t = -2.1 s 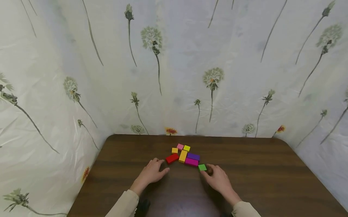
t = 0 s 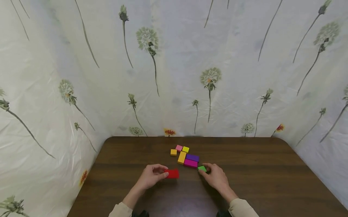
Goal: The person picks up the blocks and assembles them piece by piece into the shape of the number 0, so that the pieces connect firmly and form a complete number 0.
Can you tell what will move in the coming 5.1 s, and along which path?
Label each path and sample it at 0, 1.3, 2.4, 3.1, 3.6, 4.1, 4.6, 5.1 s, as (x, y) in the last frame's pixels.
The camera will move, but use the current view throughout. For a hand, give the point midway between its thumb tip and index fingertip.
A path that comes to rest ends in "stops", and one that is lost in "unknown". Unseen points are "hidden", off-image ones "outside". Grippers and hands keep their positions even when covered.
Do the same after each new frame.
red rectangular block: (171, 174) (176, 191) (182, 206) (182, 210) stops
green square block: (202, 169) (203, 170) (203, 170) (203, 171) (203, 172) (203, 173) (204, 174) (205, 177)
left hand: (175, 169) (178, 186) (184, 199) (185, 204) stops
right hand: (206, 165) (206, 166) (207, 166) (207, 167) (207, 168) (207, 169) (208, 170) (209, 172)

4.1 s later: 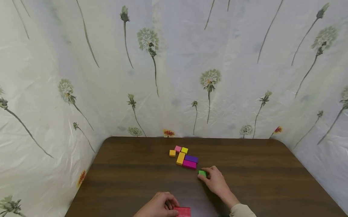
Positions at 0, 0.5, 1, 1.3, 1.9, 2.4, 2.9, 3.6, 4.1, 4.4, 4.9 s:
green square block: (202, 174) (203, 175) (204, 178) (203, 179) (201, 184) (199, 188) (197, 192) (197, 194) (197, 194) (196, 197) (194, 202)
right hand: (206, 170) (207, 171) (208, 173) (207, 175) (205, 179) (204, 183) (202, 187) (201, 190) (200, 190) (199, 192) (198, 195)

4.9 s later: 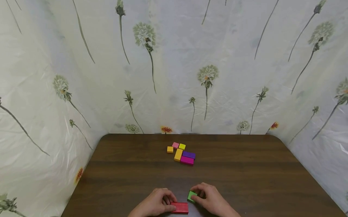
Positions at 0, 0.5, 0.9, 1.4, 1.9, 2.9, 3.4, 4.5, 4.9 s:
left hand: (183, 202) (183, 202) (183, 202) (183, 202) (183, 202) (178, 177) (175, 157) (178, 150) (178, 150)
right hand: (196, 191) (195, 193) (196, 194) (197, 194) (194, 207) (191, 215) (191, 214) (191, 212) (191, 211)

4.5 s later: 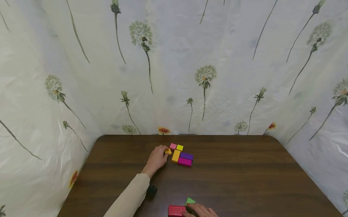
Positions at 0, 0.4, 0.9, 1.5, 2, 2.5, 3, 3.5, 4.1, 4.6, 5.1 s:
orange square block: (168, 151) (167, 153) (166, 156) (161, 161) (163, 166) (162, 176) (162, 181) (163, 186) (164, 192) (164, 196) (164, 195)
left hand: (176, 151) (176, 151) (176, 154) (169, 157) (170, 162) (169, 170) (169, 175) (171, 180) (172, 185) (172, 189) (173, 189)

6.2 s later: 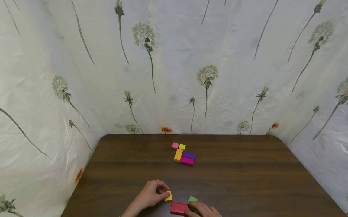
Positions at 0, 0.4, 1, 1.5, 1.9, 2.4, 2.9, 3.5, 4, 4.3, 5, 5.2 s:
magenta rectangular block: (187, 161) (187, 161) (187, 161) (187, 161) (187, 161) (187, 161) (187, 161) (187, 161) (187, 163) (187, 164) (191, 167) (191, 167)
right hand: (190, 215) (190, 215) (192, 214) (192, 215) (204, 191) (204, 166) (196, 162) stops

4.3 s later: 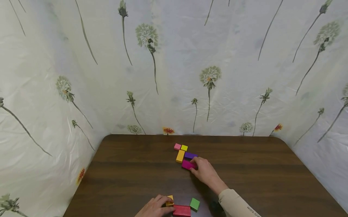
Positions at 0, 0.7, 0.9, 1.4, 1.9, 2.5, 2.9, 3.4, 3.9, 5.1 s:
magenta rectangular block: (189, 165) (193, 168) (193, 169) (196, 171) (195, 177) (195, 180) (196, 180) (196, 182) (195, 184) (195, 189)
right hand: (196, 165) (195, 165) (197, 163) (202, 164) (200, 169) (201, 173) (200, 175) (200, 176) (200, 178) (200, 182)

